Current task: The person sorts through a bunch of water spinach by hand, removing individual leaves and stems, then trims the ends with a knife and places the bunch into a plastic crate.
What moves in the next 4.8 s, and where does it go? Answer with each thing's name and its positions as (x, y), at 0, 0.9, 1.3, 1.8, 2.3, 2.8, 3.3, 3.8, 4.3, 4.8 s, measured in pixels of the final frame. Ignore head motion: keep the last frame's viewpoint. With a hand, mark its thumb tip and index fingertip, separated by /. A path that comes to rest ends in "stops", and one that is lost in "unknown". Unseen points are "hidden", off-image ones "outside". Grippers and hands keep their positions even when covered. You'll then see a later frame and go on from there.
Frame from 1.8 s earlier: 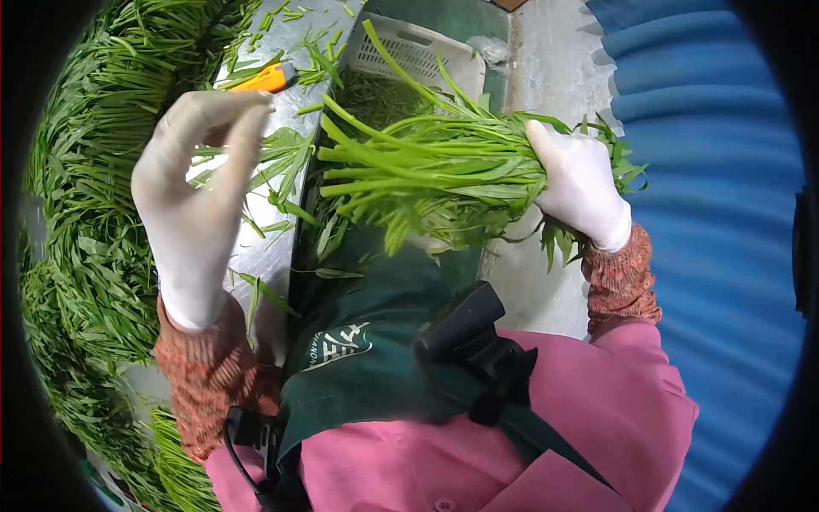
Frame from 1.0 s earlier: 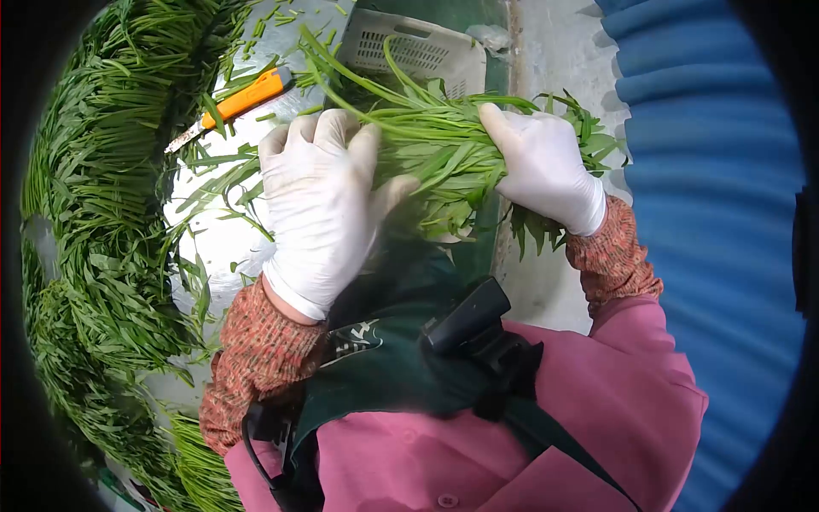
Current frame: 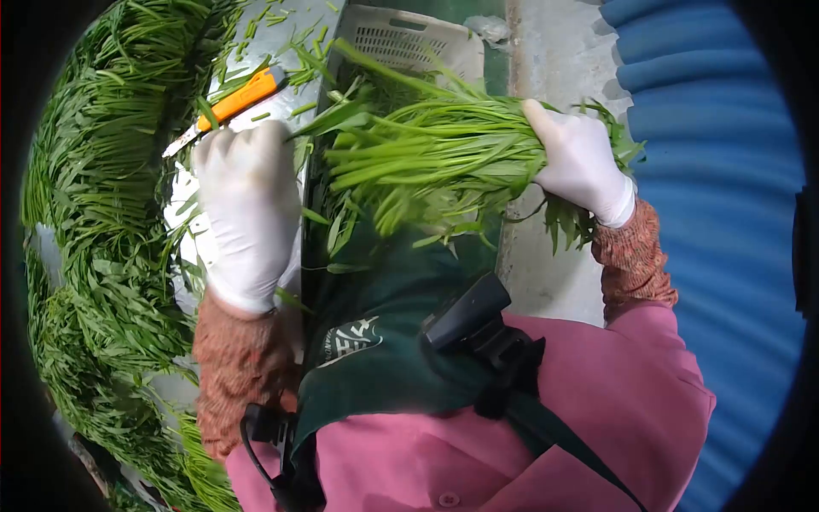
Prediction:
bunch of water spinach: (476, 156) (457, 139) (459, 139) (446, 149) (467, 148) (448, 169) (450, 172) (455, 149) stops
left hand: (282, 152)/(285, 147) (352, 144)/(372, 145) (364, 158)/(378, 156) (383, 173)/(395, 171) (268, 163)/(301, 161) (401, 156)/(405, 147) (343, 163)/(352, 155) (398, 161)/(395, 147) (409, 172)/(422, 186) (395, 137)/(390, 127)
right hand: (532, 148)/(526, 117) (516, 147)/(506, 105) (514, 147)/(510, 110) (496, 156)/(492, 112) (509, 151)/(518, 121) (475, 192)/(462, 147) (479, 194)/(461, 144) (470, 178)/(460, 127) (470, 176)/(458, 131) (463, 175)/(454, 124)

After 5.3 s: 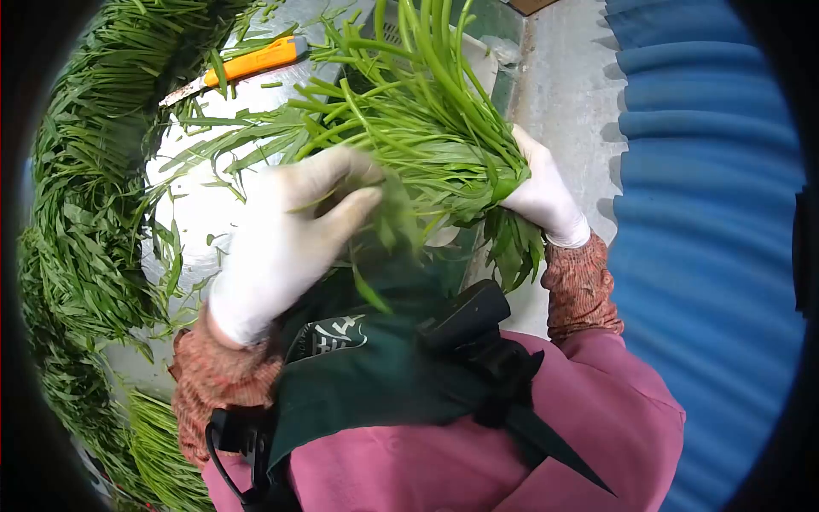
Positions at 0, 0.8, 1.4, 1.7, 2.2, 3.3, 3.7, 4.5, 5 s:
bunch of water spinach: (454, 143) (464, 149) (447, 144) (448, 144) (450, 149) (438, 158) (483, 178) (436, 186) (439, 197)
left hand: (374, 199)/(378, 178) (268, 224)/(266, 224) (325, 134)/(328, 143) (309, 151)/(320, 155) (318, 182)/(314, 189) (287, 165)/(303, 177) (205, 151)/(226, 169) (353, 179)/(356, 199) (375, 200)/(362, 158)
right hand: (474, 176)/(479, 131) (499, 171)/(505, 131) (488, 176)/(494, 130) (488, 174)/(495, 135) (481, 177)/(490, 131) (466, 186)/(468, 137) (512, 191)/(474, 177) (454, 243)/(425, 202) (461, 257)/(433, 213)

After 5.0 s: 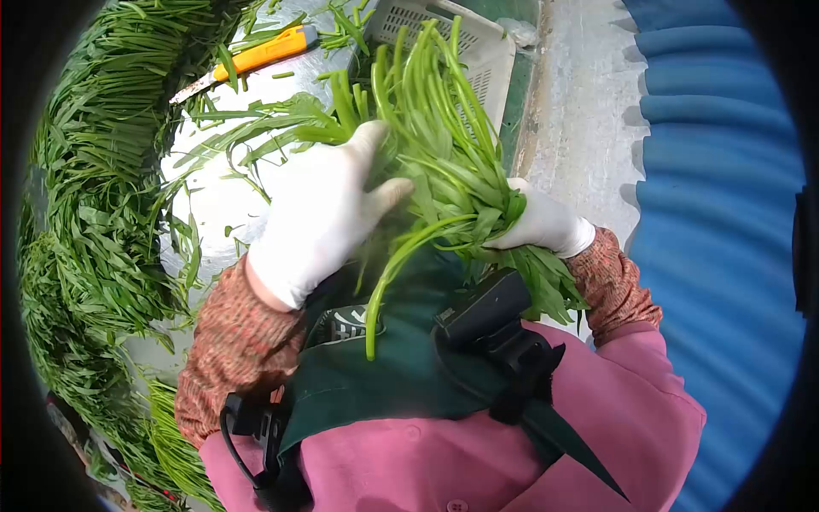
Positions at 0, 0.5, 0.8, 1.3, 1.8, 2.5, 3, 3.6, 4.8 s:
bunch of water spinach: (458, 182) (455, 190) (466, 190) (542, 181) (500, 177) (486, 182) (481, 178) (470, 189) (471, 199)
left hand: (391, 187)/(376, 144) (399, 187)/(393, 162) (355, 133)/(348, 129) (358, 141)/(382, 93) (379, 90)/(386, 118) (421, 156)/(419, 141) (339, 71)/(330, 76) (433, 145)/(428, 145) (429, 133)/(402, 67)
right hand: (482, 244)/(452, 198) (481, 251)/(460, 209) (496, 252)/(472, 206) (553, 233)/(549, 183) (523, 243)/(500, 196) (508, 244)/(483, 197) (507, 239)/(482, 190) (492, 251)/(464, 202) (502, 262)/(481, 200)

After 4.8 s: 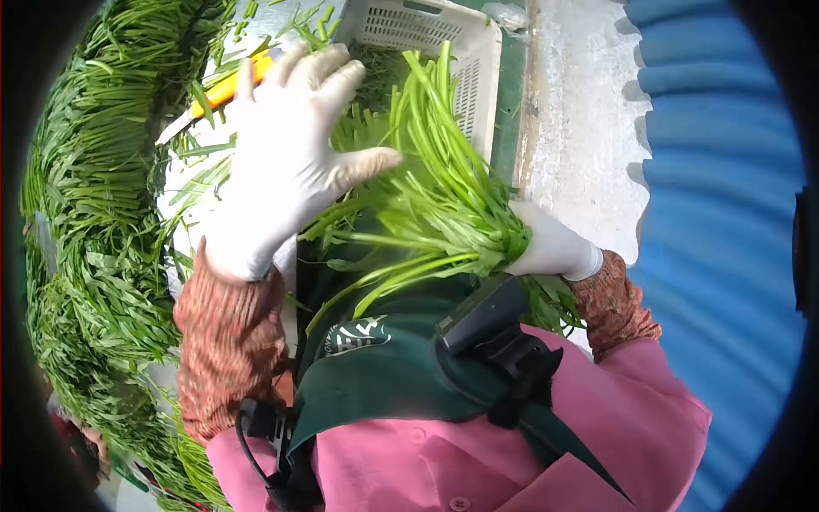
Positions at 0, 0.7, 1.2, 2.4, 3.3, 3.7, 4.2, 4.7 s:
bunch of water spinach: (454, 207) (449, 204) (449, 206) (448, 208) (453, 223) (446, 218) (458, 219) (458, 225)
left hand: (389, 152)/(352, 86) (286, 90)/(266, 90) (400, 203)/(366, 183) (366, 182)/(374, 172) (387, 197)/(362, 183) (257, 111)/(247, 113) (352, 190)/(359, 157) (347, 204)/(353, 197)
right hand: (492, 271)/(465, 208) (490, 267)/(462, 216) (474, 272)/(441, 213) (479, 271)/(444, 214) (493, 290)/(452, 235) (489, 284)/(454, 224) (514, 288)/(485, 246) (518, 292)/(478, 252)

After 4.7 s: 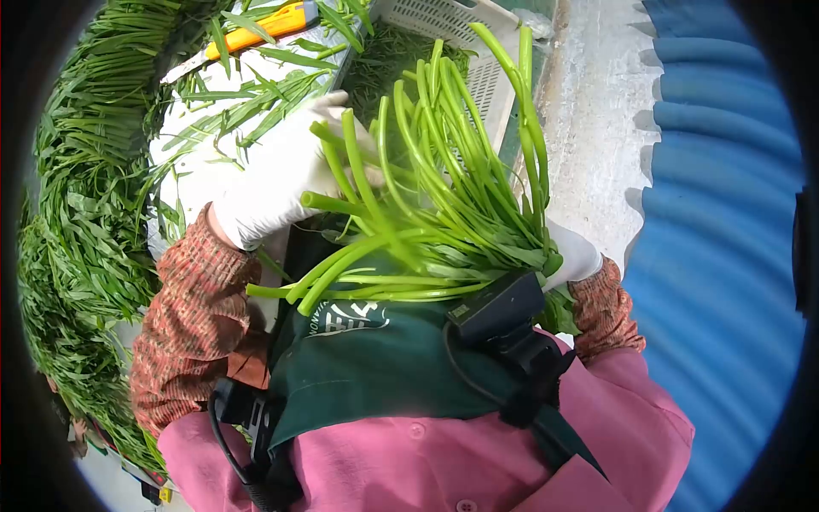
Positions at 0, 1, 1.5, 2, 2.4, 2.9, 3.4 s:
bunch of water spinach: (467, 218) (451, 216) (451, 217) (453, 216) (448, 213) (438, 223) (429, 226)
left hand: (361, 174)/(368, 168) (362, 192)/(360, 182) (407, 196)/(397, 208) (333, 105)/(344, 127) (275, 63)/(271, 55) (389, 135)/(375, 119) (394, 155)/(388, 158)
right hand: (517, 294)/(482, 248) (504, 293)/(471, 251) (505, 300)/(469, 256) (504, 293)/(470, 252) (499, 291)/(460, 241) (489, 304)/(451, 262) (489, 297)/(448, 243)

